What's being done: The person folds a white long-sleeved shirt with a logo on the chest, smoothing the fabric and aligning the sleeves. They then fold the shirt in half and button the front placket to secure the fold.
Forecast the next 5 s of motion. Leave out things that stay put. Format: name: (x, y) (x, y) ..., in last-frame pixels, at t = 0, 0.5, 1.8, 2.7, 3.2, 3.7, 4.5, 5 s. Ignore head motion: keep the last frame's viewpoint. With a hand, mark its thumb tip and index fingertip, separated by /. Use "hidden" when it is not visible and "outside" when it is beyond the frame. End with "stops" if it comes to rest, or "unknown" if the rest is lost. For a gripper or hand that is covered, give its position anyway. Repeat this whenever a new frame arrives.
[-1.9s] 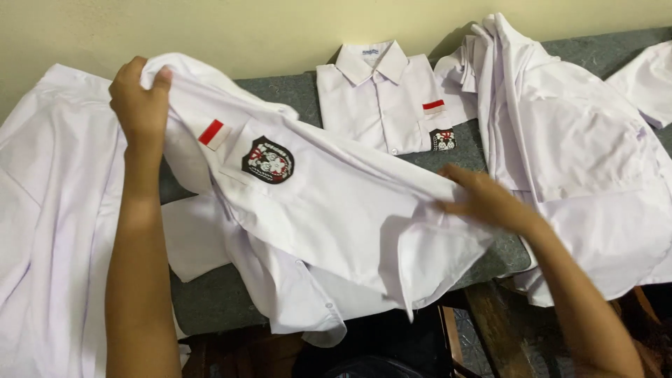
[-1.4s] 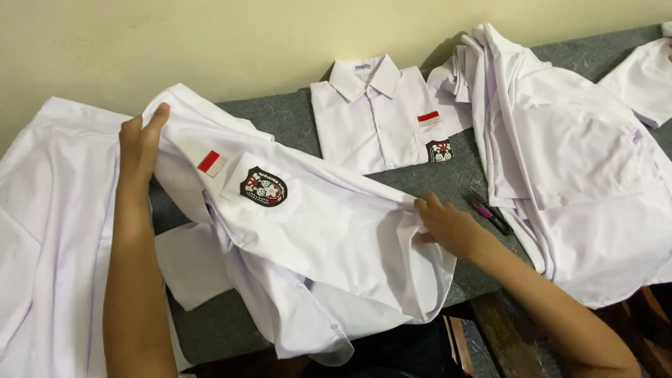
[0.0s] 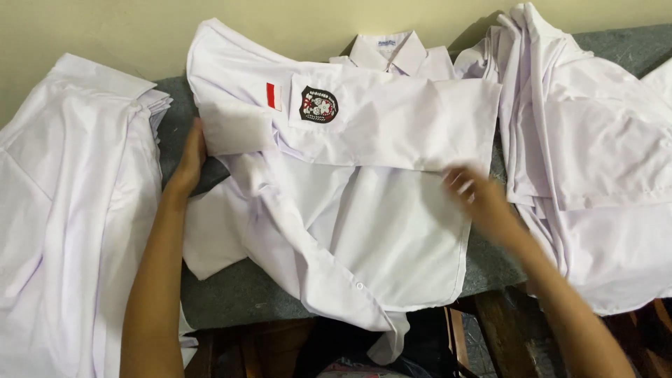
white collared shirt with chest badge and flag patch: (341, 173) (343, 181) (336, 210) (333, 214) (329, 204) (332, 190) (329, 209) (328, 211)
left hand: (203, 105)/(212, 108) (213, 162)/(193, 139) (155, 293)/(151, 296) (224, 279)/(236, 258) (143, 193)/(130, 198) (137, 143)/(115, 133) (204, 325)/(167, 307) (196, 360)/(204, 339)
right hand: (451, 188)/(446, 179) (349, 301)/(360, 284) (460, 304)/(457, 292) (466, 225)/(465, 215) (485, 273)/(491, 286) (517, 256)/(521, 261) (519, 257)/(528, 252) (528, 255)/(533, 253)

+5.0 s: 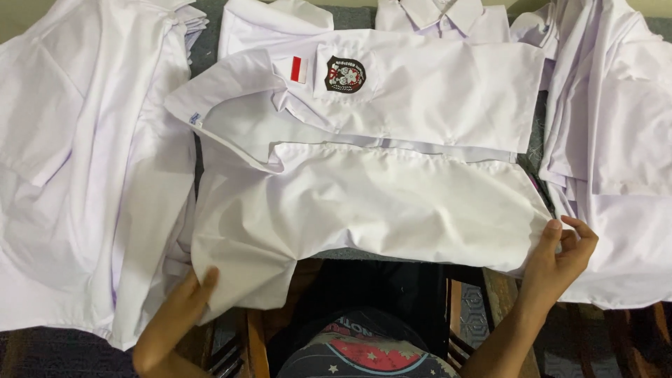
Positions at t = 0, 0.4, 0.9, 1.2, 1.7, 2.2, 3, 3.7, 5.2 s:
white collared shirt with chest badge and flag patch: (362, 149) (363, 148) (365, 147) (367, 146) (369, 144) (383, 149) (381, 150) stops
left hand: (215, 270)/(221, 257) (249, 285)/(239, 257) (213, 222)/(176, 204) (214, 188)/(197, 187) (214, 179)/(218, 206) (225, 202)/(222, 211) (227, 212)/(189, 186) (223, 131)/(219, 108) (283, 174)/(279, 150)
right hand: (558, 223)/(563, 222) (548, 224)/(550, 220) (526, 227)/(529, 229) (506, 197)/(525, 202) (502, 170)/(511, 192) (550, 164)/(552, 174) (511, 213)/(527, 199) (442, 221)/(454, 200) (497, 192)/(499, 173)

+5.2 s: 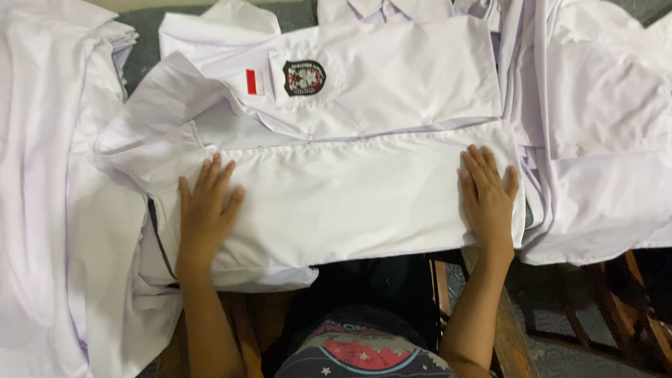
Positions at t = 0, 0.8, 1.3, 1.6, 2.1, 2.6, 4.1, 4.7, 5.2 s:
left hand: (242, 188)/(234, 163) (270, 212)/(268, 184) (227, 213)/(208, 189) (259, 204)/(249, 174) (283, 188)/(270, 158) (233, 192)/(227, 168) (243, 173)/(223, 153) (297, 90)/(289, 59) (278, 94)/(258, 64)
right hand: (461, 172)/(461, 152) (329, 226)/(321, 198) (466, 193)/(472, 169) (455, 187)/(457, 177) (375, 175)/(373, 150) (464, 160)/(472, 140) (472, 136)/(467, 132) (333, 85)/(333, 59) (411, 59)/(418, 42)

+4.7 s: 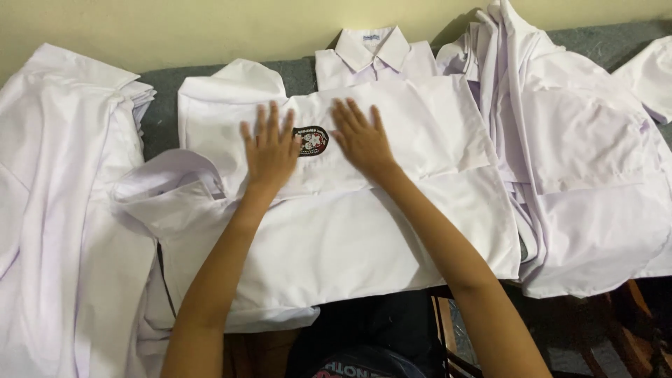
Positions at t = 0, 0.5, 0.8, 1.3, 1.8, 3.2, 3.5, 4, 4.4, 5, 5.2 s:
left hand: (299, 136)/(292, 110) (281, 139)/(264, 114) (275, 137)/(248, 119) (313, 85)/(304, 91) (307, 88)/(295, 101) (332, 117)/(328, 96) (329, 135)/(320, 110) (263, 154)/(248, 132) (251, 156)/(222, 135) (257, 155)/(240, 132) (262, 176)/(268, 163)
right hand: (332, 131)/(331, 108) (401, 106)/(407, 91) (442, 95)/(453, 85) (433, 71)/(440, 76) (430, 73)/(444, 77) (444, 87)/(450, 73) (359, 141)/(353, 118) (350, 150)/(342, 125) (383, 139)/(382, 118) (448, 127)/(464, 107) (447, 111)/(465, 91)

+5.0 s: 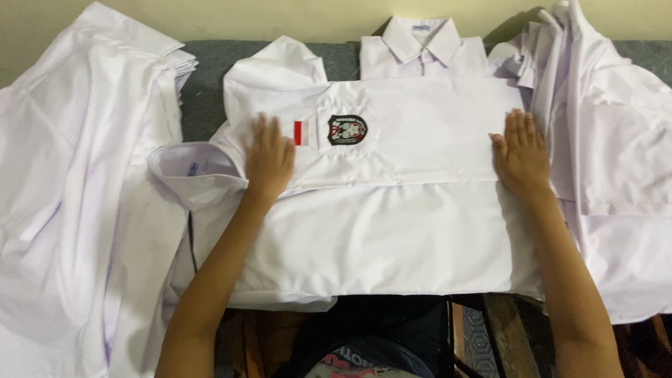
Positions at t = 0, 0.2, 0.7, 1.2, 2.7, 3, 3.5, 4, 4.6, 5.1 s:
left hand: (291, 142)/(276, 117) (298, 165)/(306, 152) (228, 172)/(231, 169) (239, 200)/(235, 195) (219, 154)/(218, 163) (199, 136)/(191, 136) (193, 129)/(185, 136) (259, 183)/(241, 184) (244, 176)/(231, 192) (250, 178)/(231, 185)
right hand: (492, 135)/(511, 115) (494, 118)/(516, 99) (270, 178)/(273, 167) (264, 170)/(267, 163) (260, 178)/(264, 176) (260, 179)/(265, 178) (265, 174)/(270, 177) (265, 185)/(272, 181) (256, 183)/(262, 186) (251, 188)/(262, 188)

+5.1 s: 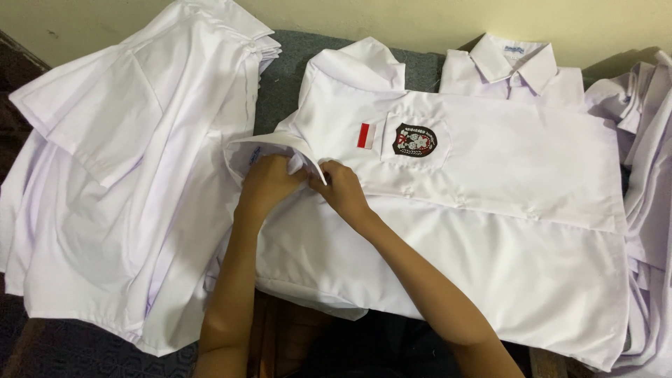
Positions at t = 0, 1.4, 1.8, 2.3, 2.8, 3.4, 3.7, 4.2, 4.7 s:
left hand: (315, 170)/(292, 173) (309, 163)/(291, 176) (310, 165)/(291, 176) (311, 166)/(296, 175) (312, 161)/(294, 180) (305, 160)/(297, 174) (301, 161)/(296, 149) (305, 162)/(300, 117) (307, 161)/(303, 115)
right hand: (309, 180)/(319, 181) (315, 187)/(321, 183) (328, 175)/(324, 175) (320, 170)/(317, 168) (316, 172)/(319, 172) (321, 171)/(327, 170) stops

